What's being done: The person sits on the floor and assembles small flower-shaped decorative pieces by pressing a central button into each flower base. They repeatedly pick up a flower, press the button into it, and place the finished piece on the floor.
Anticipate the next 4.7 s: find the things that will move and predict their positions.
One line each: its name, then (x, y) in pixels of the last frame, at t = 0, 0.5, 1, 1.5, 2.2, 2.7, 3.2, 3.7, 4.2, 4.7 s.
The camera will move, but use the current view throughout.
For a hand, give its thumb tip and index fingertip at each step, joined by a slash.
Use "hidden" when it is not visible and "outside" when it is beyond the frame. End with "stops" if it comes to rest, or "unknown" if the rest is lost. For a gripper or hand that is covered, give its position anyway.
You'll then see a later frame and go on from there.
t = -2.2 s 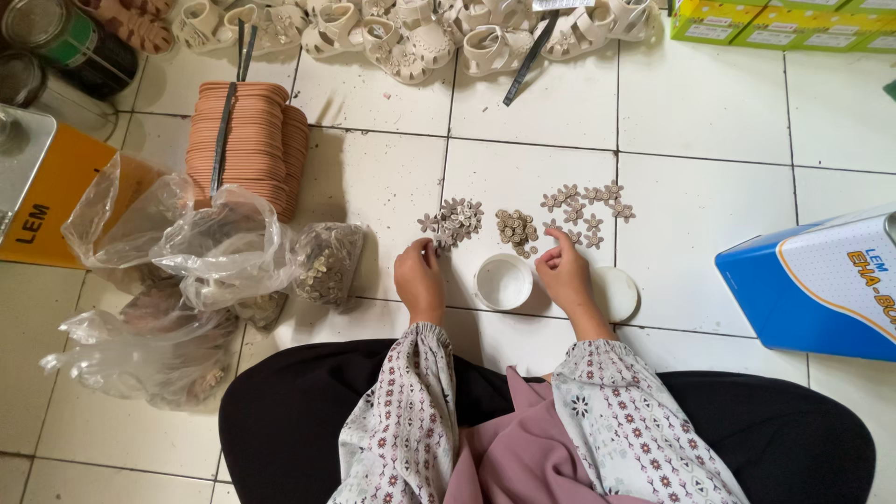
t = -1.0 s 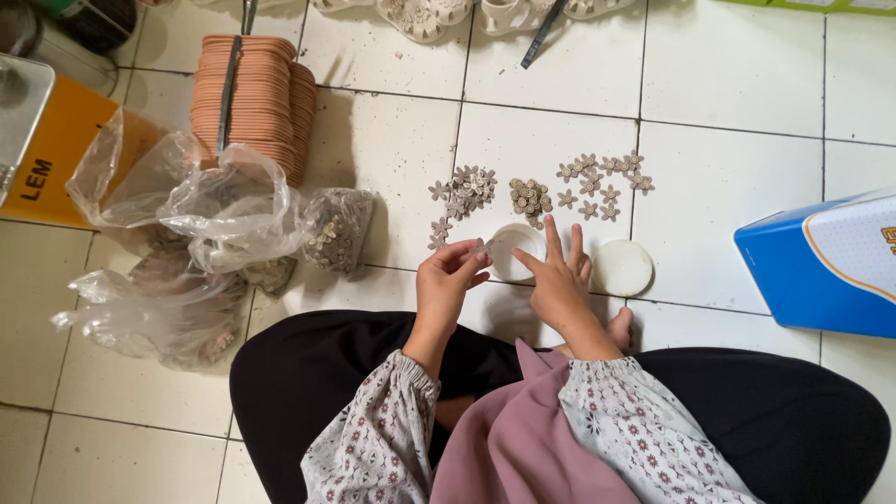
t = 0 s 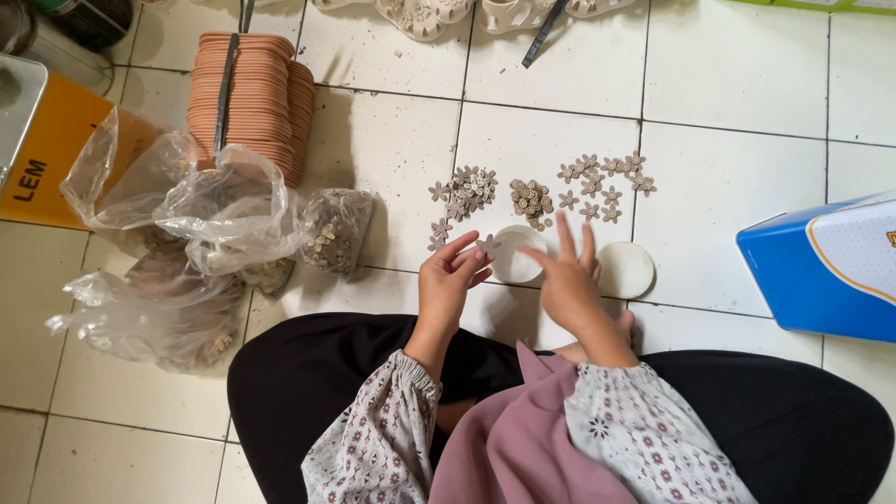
right hand: (559, 279)/(519, 251) (575, 274)/(546, 241) (555, 272)/(526, 247) (536, 284)/(507, 252) (540, 283)/(495, 249) (550, 276)/(509, 242) (540, 276)/(493, 252) (539, 274)/(492, 253) (535, 273)/(491, 253) (551, 271)/(546, 239)

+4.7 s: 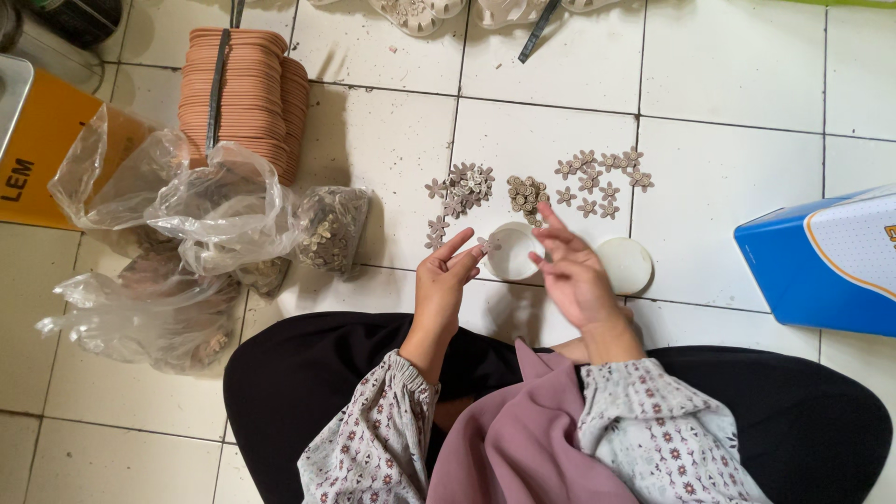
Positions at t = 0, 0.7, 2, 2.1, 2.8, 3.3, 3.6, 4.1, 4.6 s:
small round beige button: hidden hidden (490, 243) (489, 244) (477, 242) stops
left hand: (477, 252)/(472, 231) (479, 253)/(474, 232) (478, 250)/(470, 230) (477, 250)/(470, 230) (474, 247)/(457, 223) (473, 246)/(456, 222) (444, 241)/(446, 218) (470, 243)/(436, 216) (441, 240)/(431, 215)
right hand: (549, 267)/(544, 236) (552, 226)/(548, 195) (497, 251)/(496, 225) (496, 250)/(494, 229) (532, 244)/(526, 210) (528, 246)/(516, 215) (529, 247)/(521, 210) (524, 248)/(512, 212) (515, 244)/(506, 216)

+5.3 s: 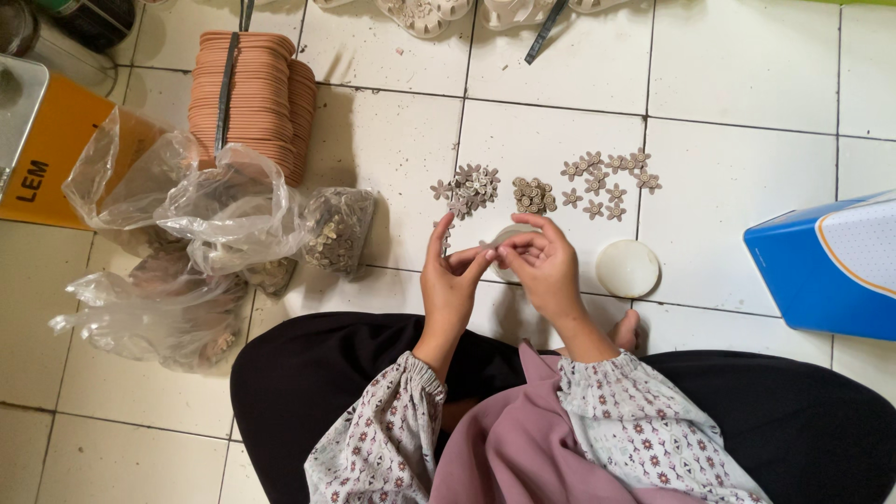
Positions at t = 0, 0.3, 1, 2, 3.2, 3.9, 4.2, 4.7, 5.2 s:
taupe five-petal flower base: (491, 251) (564, 217) hidden hidden hidden hidden (575, 224) stops
taupe five-petal flower base: hidden hidden (441, 239) (459, 233) (490, 246) stops
small round beige button: (491, 249) (564, 217) hidden hidden hidden hidden (575, 224) stops
left hand: (490, 255)/(452, 218) (482, 247)/(465, 226) (436, 220)/(428, 237) (460, 226)/(466, 222) (481, 248)/(485, 237) (485, 250)/(482, 229) stops
right hand: (505, 249)/(515, 217) (578, 218)/(597, 191) (561, 229)/(565, 196) (557, 265)/(516, 248) (562, 270)/(525, 239) (557, 272)/(526, 242) (537, 280)/(504, 249) (548, 273)/(498, 245) (544, 268)/(497, 250)

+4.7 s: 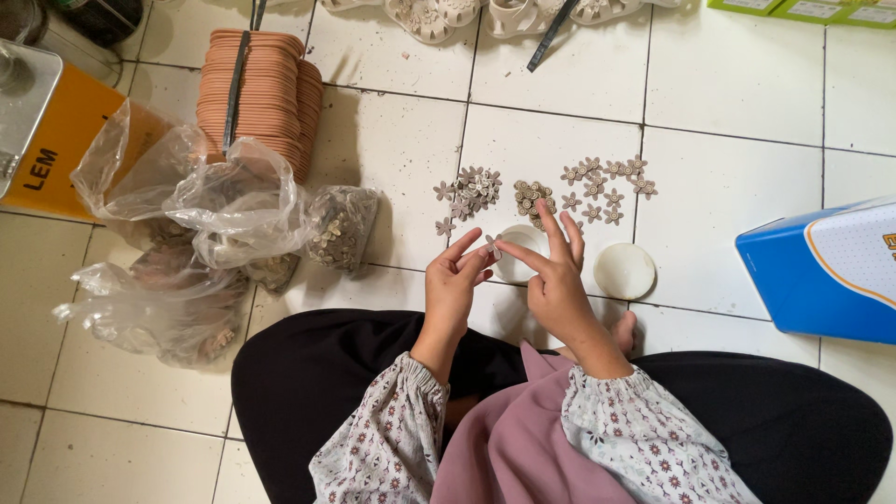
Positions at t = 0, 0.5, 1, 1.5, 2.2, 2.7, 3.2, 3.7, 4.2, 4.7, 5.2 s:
small round beige button: hidden hidden hidden hidden hidden hidden (510, 238) (496, 246) (492, 246) (483, 244) (482, 242)
left hand: (482, 251)/(479, 231) (483, 250)/(480, 230) (484, 252)/(480, 230) (484, 253)/(480, 231) (481, 252)/(478, 232) (486, 254)/(482, 234) (485, 254)/(481, 233) (483, 252)/(480, 232) (474, 248)/(475, 228) (481, 247)/(466, 225) (458, 240)/(463, 225)
right hand: (546, 275)/(498, 246) (543, 270)/(497, 251) (541, 268)/(497, 251) (540, 268)/(495, 252) (582, 234)/(578, 208) (545, 239)/(548, 204) (519, 239)/(532, 205) (503, 250)/(512, 220) (526, 248)/(533, 215) (539, 244)/(541, 211) (537, 244)/(535, 212)

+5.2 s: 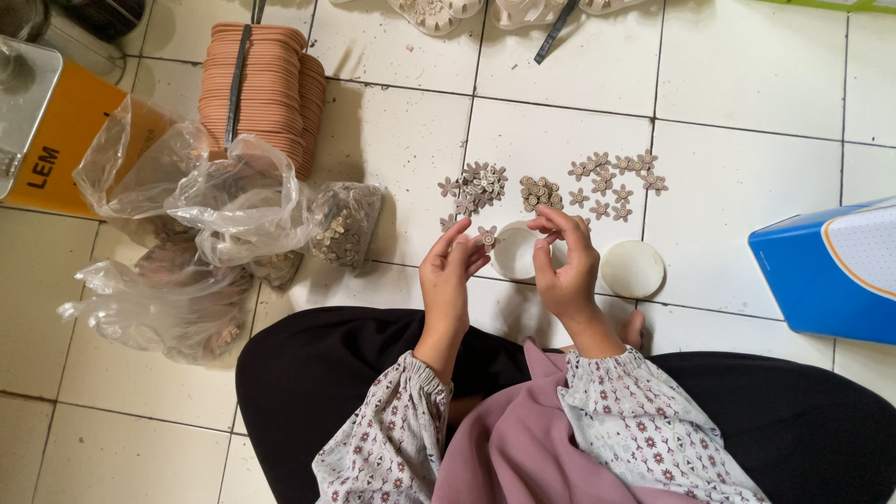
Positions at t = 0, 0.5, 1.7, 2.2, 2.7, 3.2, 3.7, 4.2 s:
taupe five-petal flower base: (486, 238) (484, 241) (548, 197) (569, 152) stops
taupe five-petal flower base: (448, 223) (448, 223) (448, 223) (448, 223) (447, 227) (460, 240) (450, 269) (461, 239)
small round beige button: (487, 238) hidden (548, 197) (569, 152) stops
left hand: (463, 237)/(468, 221) (484, 244)/(465, 219) (489, 245)/(471, 217) (455, 234)/(465, 232) (448, 235)/(443, 227) (471, 237)/(469, 229) (457, 274)/(462, 269) (463, 246)/(471, 236)
right hand: (543, 241)/(542, 208) (539, 239)/(538, 208) (553, 188)/(568, 165) (577, 205)/(588, 178) (561, 216)/(569, 186) (554, 274)/(521, 252) (551, 277)/(511, 248) (566, 257)/(526, 227)

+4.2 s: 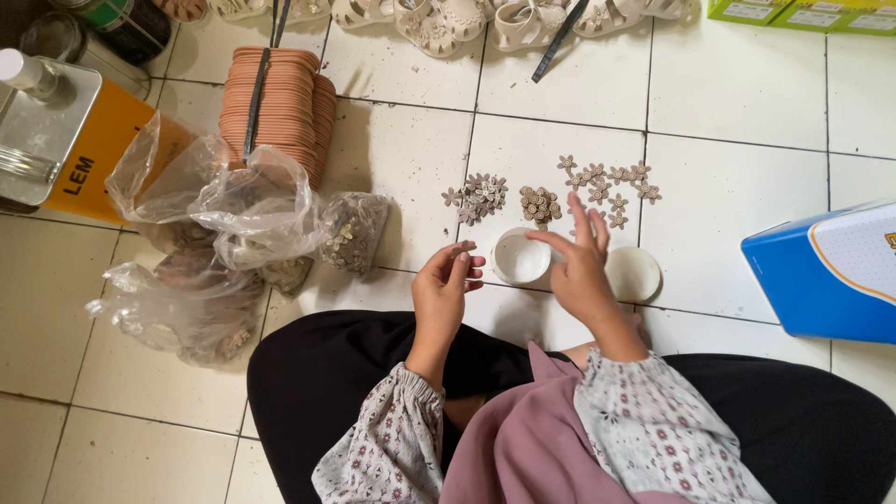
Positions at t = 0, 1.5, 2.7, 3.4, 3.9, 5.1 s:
taupe five-petal flower base: (463, 248) (491, 249) stops
left hand: (466, 254)/(473, 245) (482, 255)/(470, 233) stops
right hand: (565, 265)/(526, 237) (578, 263)/(558, 231) (538, 280)/(495, 248) (541, 273)/(495, 246) (541, 274)/(493, 249) (607, 231)/(600, 206)

